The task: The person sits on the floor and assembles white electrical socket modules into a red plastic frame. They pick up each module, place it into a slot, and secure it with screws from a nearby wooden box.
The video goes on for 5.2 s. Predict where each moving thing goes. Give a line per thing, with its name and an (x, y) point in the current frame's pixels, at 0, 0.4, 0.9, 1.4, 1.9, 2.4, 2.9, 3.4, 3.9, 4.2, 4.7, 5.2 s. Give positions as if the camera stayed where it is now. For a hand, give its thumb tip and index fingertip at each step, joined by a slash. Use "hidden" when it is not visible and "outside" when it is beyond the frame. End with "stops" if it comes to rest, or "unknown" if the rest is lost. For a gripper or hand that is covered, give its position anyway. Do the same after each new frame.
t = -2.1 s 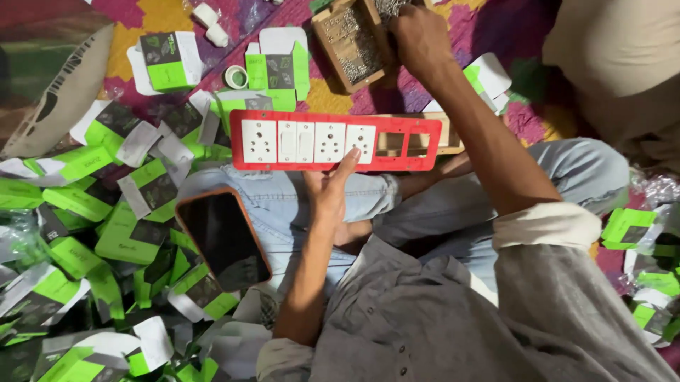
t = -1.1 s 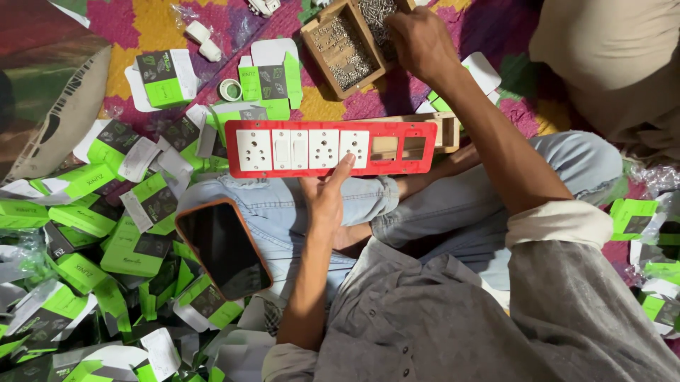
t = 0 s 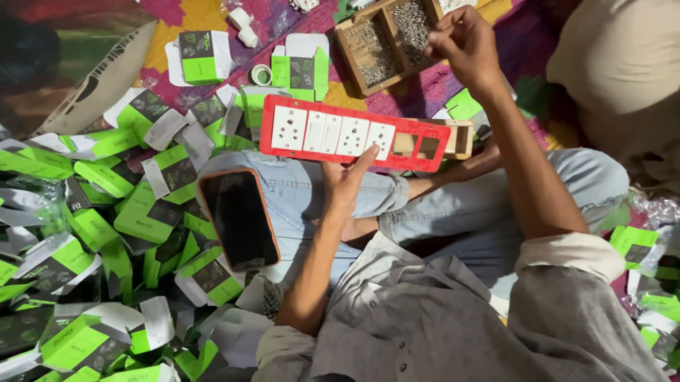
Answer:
red plastic frame with white sockets: (354, 136) (351, 135) (356, 143) (360, 145) (364, 149) (368, 153) (361, 136) (400, 112) (437, 165) (454, 105) (326, 123) (329, 120)
small metal screw: (428, 46) (423, 99) (387, 133) (389, 134) hidden hidden hidden hidden hidden hidden hidden hidden
left hand: (376, 151)/(363, 134) (372, 151)/(359, 133) (374, 152)/(366, 139) (376, 154)/(368, 142) (379, 155)/(370, 144) (383, 156)/(373, 146) (386, 159)/(367, 133) (416, 165)/(416, 129) (437, 202)/(460, 144) (446, 154)/(428, 95) (299, 130)/(343, 110) (306, 130)/(346, 107)
right hand: (433, 31)/(445, 31) (425, 94)/(425, 94) (401, 134)/(394, 128) (401, 133)/(398, 129) (405, 136)/(399, 126) (402, 136)/(399, 128) (403, 126)/(399, 130) (449, 108)/(456, 96) (470, 137)/(465, 130) (643, 55)/(629, 56) (386, 78)/(379, 67) (376, 75)/(362, 69)

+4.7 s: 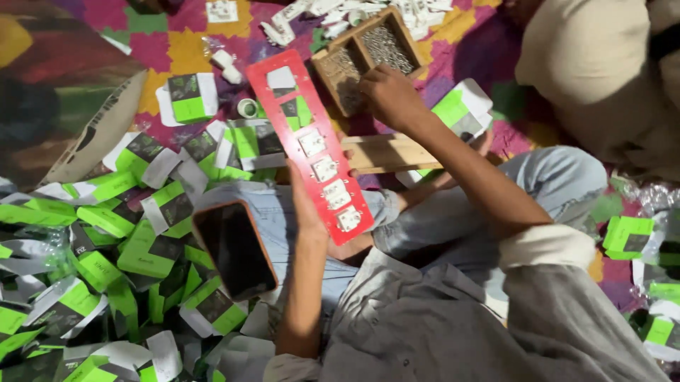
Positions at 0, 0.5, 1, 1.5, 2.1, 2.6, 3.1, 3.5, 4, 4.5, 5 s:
red plastic frame with white sockets: (310, 147) (313, 145) (317, 145) (364, 157) (364, 157) (363, 158) (360, 156) (360, 160) (352, 163) (360, 160) (364, 158)
left hand: (285, 157)/(326, 133) (291, 157)/(329, 131) (296, 154)/(329, 129) (338, 159)/(383, 163) (339, 163)/(382, 165) (334, 163)/(381, 167) (333, 162)/(382, 165) (338, 164)/(383, 170) (328, 159)/(362, 155) (335, 163)/(376, 161) (336, 162)/(382, 165)
right hand: (367, 98)/(358, 89) (357, 95)/(344, 92) (361, 94)/(367, 92) (395, 151)/(392, 144) (387, 156)/(385, 146) (388, 157)/(386, 147) (388, 153)/(385, 138) (395, 145)/(393, 137) (391, 145)/(384, 136) (385, 154)/(384, 145) (384, 153)/(385, 144)

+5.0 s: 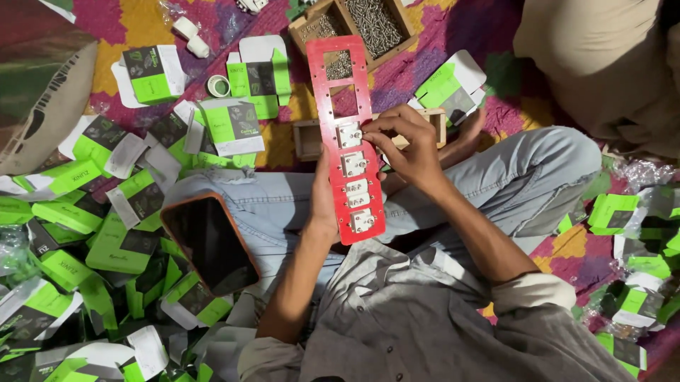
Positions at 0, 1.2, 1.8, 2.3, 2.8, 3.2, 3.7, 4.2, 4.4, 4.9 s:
red plastic frame with white sockets: (347, 141) (346, 141) (346, 140) (343, 139) (339, 138) (336, 137) (335, 136) (337, 138) (334, 137) (316, 151)
left hand: (317, 146)/(367, 149) (315, 148)/(367, 146) (315, 150)/(364, 149) (313, 149)/(363, 148) (308, 148)/(359, 143) (303, 149)/(357, 143) (303, 149)/(356, 142) (303, 148)/(358, 143) (302, 148)/(357, 141) (296, 146)/(329, 134)
right hand: (368, 136)/(369, 126) (366, 144)/(371, 131) (369, 140)/(367, 130) (369, 140)/(365, 130) (359, 159)/(365, 129) (362, 161)/(362, 133) (362, 161)/(363, 134) (362, 160)/(365, 138) (360, 162)/(359, 134) (373, 116)/(376, 102)

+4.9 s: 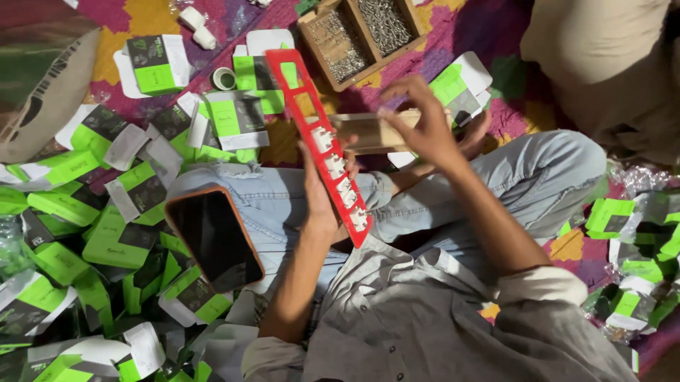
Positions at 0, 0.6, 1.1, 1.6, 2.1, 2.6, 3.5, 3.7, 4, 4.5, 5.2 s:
red plastic frame with white sockets: (322, 149) (352, 137) (350, 138) (347, 136) (349, 136) (348, 137) (355, 127) (338, 124) (317, 128) (330, 125) (361, 136)
small metal screw: hidden hidden (388, 39) (392, 135) (366, 140) (361, 143) hidden hidden hidden hidden hidden
left hand: (302, 143)/(336, 131) (354, 144)/(346, 146) (352, 142)/(343, 145) (349, 140)/(340, 139) (351, 139)/(339, 139) (353, 139)/(339, 139) (384, 158)/(362, 126) (366, 151)/(341, 122) (303, 138)/(304, 112) (304, 140)/(333, 117) (328, 143)/(364, 127)
right hand: (381, 115)/(385, 101) (385, 35)/(390, 34) (397, 38)/(410, 39) (393, 124)/(394, 121) (373, 144)/(371, 137) (368, 147)/(366, 137) (384, 128)/(384, 117) (393, 109)/(388, 105) (363, 76)/(358, 66) (347, 59)/(344, 58) outside

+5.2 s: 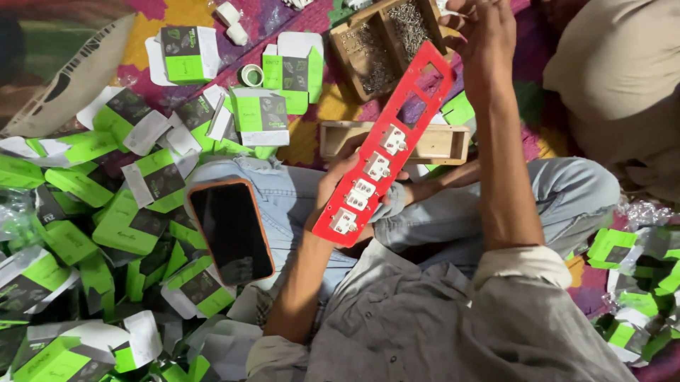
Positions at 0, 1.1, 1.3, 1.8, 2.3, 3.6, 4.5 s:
red plastic frame with white sockets: (385, 145) (373, 119) (357, 115) (353, 114) (357, 119) (351, 119) (346, 120)
left hand: (352, 150)/(387, 138) (355, 180)/(379, 147) (335, 153)/(381, 135) (329, 147)/(374, 135) (330, 148)/(374, 134) (324, 149)/(366, 134) (319, 146)/(363, 129)
right hand: outside/(470, 3) (414, 156)/(408, 157) (437, 135)/(440, 140) (409, 149)/(411, 130) (390, 155)/(389, 143) (384, 178)/(384, 163) (386, 180)/(385, 144)

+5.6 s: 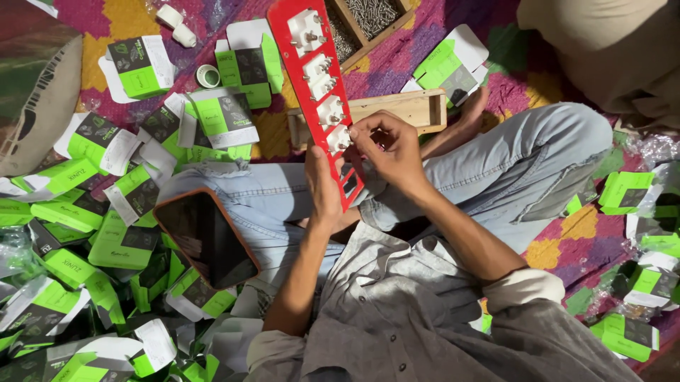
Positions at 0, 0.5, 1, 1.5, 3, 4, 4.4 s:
left hand: (313, 149)/(330, 133) (317, 148)/(330, 132) (305, 145)/(334, 125) (301, 139)/(350, 123) (301, 139)/(359, 128) stops
right hand: (355, 133)/(355, 132) (354, 130)/(358, 133) (355, 136)/(354, 124) (352, 135)/(354, 125) (356, 136)/(356, 123) (358, 133)/(358, 119) (357, 135)/(357, 125)

